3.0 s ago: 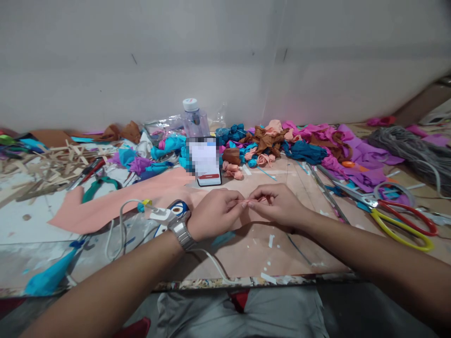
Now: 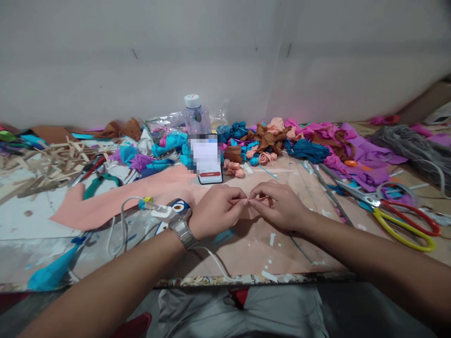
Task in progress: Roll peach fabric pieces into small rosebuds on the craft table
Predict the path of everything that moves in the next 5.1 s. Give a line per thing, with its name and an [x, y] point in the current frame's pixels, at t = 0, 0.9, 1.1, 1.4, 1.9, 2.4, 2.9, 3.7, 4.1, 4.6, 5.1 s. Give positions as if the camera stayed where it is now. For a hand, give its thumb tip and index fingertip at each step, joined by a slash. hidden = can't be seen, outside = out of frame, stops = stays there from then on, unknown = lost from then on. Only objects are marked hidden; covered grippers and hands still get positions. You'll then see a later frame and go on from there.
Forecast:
peach fabric strip with twisted edge: [248, 211] [258, 216] [259, 216] [257, 214] [258, 216] [258, 206] [246, 192] [253, 214] stops
left hand: [247, 201]/[246, 209] [249, 203]/[248, 208] [251, 204]/[250, 208] [250, 202]/[248, 207] [252, 204]/[248, 209] [246, 197]/[247, 200] [224, 188]/[231, 186] [247, 201]/[248, 203] [249, 205]/[248, 208] [249, 206]/[248, 210] [246, 209]/[243, 216]
right hand: [252, 202]/[251, 202] [251, 203]/[254, 207] [251, 204]/[251, 206] [250, 199]/[251, 204] [251, 200]/[255, 208] [255, 193]/[259, 203] [260, 183]/[262, 189] [255, 202]/[254, 206] [260, 203]/[259, 208] [253, 208]/[254, 210] [252, 207]/[250, 208]

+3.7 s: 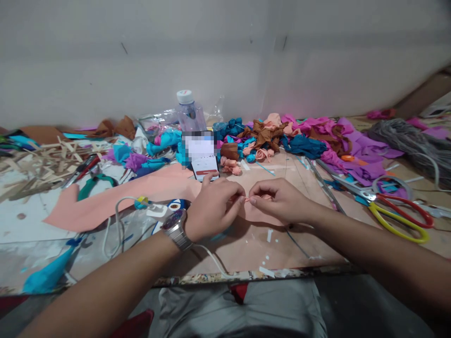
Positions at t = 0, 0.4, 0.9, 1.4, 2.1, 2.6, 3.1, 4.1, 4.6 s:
peach fabric strip with twisted edge: [249, 211] [249, 211] [248, 213] [247, 213] [242, 214] [249, 213] [254, 212] [252, 209] [245, 197]
left hand: [243, 198]/[244, 200] [245, 203]/[245, 205] [245, 204]/[244, 207] [243, 207]/[240, 214] [239, 202]/[244, 212] [243, 204]/[239, 211] [246, 205]/[244, 209] [241, 201]/[246, 202] [225, 189]/[231, 187]
right hand: [252, 200]/[251, 204] [256, 201]/[256, 205] [249, 205]/[251, 207] [249, 204]/[247, 206] [250, 206]/[245, 207] [249, 202]/[248, 205] [251, 204]/[256, 205] [251, 201]/[254, 203] [255, 194]/[256, 195]

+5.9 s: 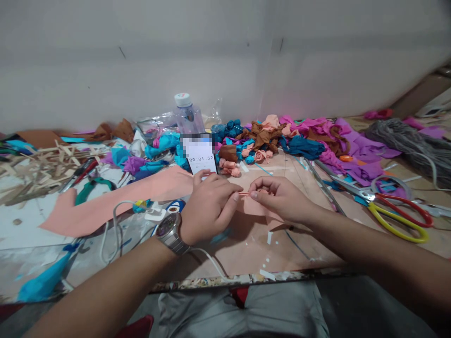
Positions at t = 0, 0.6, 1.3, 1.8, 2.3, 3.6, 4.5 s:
peach fabric strip with twisted edge: [247, 204] [247, 212] [239, 198] [233, 185] [224, 175] [242, 196] [247, 212]
left hand: [238, 195]/[244, 196] [239, 200]/[238, 207] [221, 192]/[231, 188] [212, 186]/[220, 176] [194, 176]/[210, 165] [229, 193]/[241, 181] [244, 199]/[245, 204]
right hand: [250, 194]/[250, 196] [248, 201]/[248, 204] [255, 191]/[257, 195] [264, 176]/[267, 179] [272, 166]/[275, 167] [253, 191]/[257, 193] [248, 200]/[252, 205]

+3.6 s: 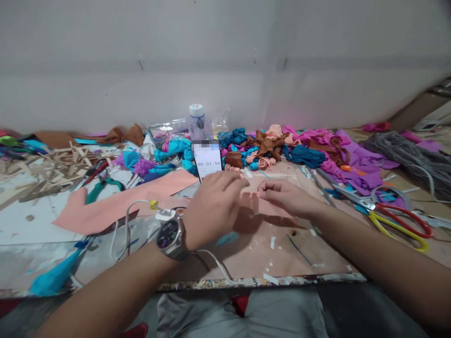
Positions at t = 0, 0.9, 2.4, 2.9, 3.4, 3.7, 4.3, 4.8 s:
peach fabric strip with twisted edge: [248, 200] [253, 216] [253, 219] [252, 220] [251, 219] [250, 219] [251, 218] [255, 221]
left hand: [236, 196]/[248, 185] [250, 203]/[250, 208] [251, 207]/[249, 215] [249, 209]/[248, 218] [246, 209]/[249, 217] [244, 210]/[250, 217] [248, 209]/[249, 217] [248, 209]/[249, 215]
right hand: [258, 195]/[262, 197] [254, 204]/[257, 209] [251, 208]/[255, 212] [254, 209]/[251, 210] [259, 210]/[252, 211] [259, 211]/[253, 212] [255, 210]/[252, 211] [260, 211]/[259, 216]

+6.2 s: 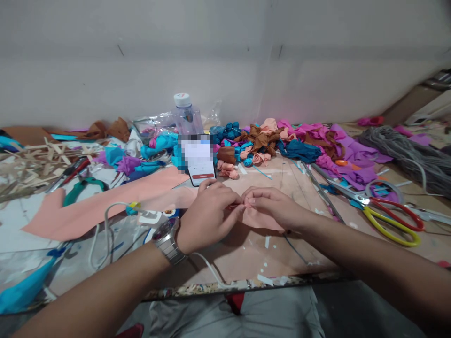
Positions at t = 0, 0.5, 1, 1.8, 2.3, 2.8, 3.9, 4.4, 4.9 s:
peach fabric strip with twisted edge: [249, 217] [249, 218] [245, 207] [245, 206] [238, 199] [235, 195] [245, 214] [243, 212] [240, 203]
left hand: [243, 207]/[242, 211] [243, 209]/[242, 212] [231, 202]/[237, 200] [232, 199]/[240, 199] [219, 192]/[229, 193] [216, 190]/[230, 191] [239, 205]/[241, 211] [239, 204]/[238, 210] [231, 195]/[230, 202]
right hand: [249, 202]/[249, 208] [248, 208]/[248, 211] [255, 200]/[257, 203] [256, 199]/[258, 203] [258, 195]/[262, 198] [263, 191]/[266, 195] [247, 206]/[246, 209] [247, 205]/[247, 205] [261, 177]/[259, 194]

